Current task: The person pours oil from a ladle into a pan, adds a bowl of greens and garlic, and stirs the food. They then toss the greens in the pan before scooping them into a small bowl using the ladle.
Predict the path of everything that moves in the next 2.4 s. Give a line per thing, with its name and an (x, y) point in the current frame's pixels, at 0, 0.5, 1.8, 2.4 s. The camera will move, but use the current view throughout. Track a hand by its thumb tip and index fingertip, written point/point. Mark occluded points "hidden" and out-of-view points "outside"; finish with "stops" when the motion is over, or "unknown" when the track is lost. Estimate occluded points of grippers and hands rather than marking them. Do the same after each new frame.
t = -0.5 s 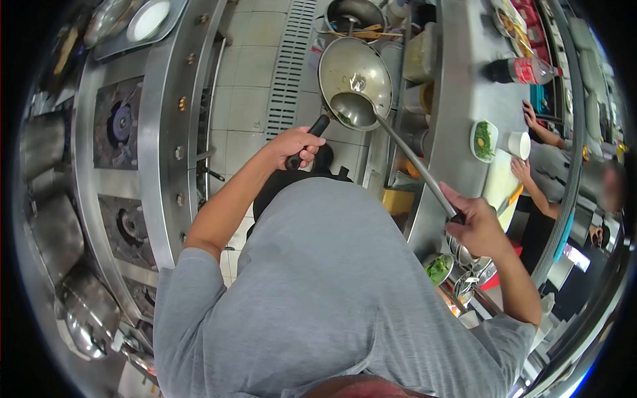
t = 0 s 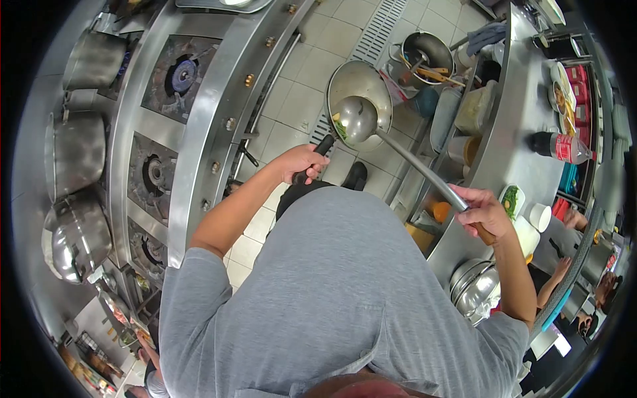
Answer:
metal pan with black handle: (359, 102) (368, 83) (385, 57) (175, 94)
long metal ladle: (400, 151) (442, 158) (527, 250) (211, 126)
left hand: (329, 160)/(320, 158) (316, 140)/(298, 148) (320, 132)/(310, 139) (213, 189)/(216, 186)
right hand: (461, 220)/(449, 188) (459, 252)/(458, 219) (482, 298)/(495, 288) (278, 197)/(265, 161)

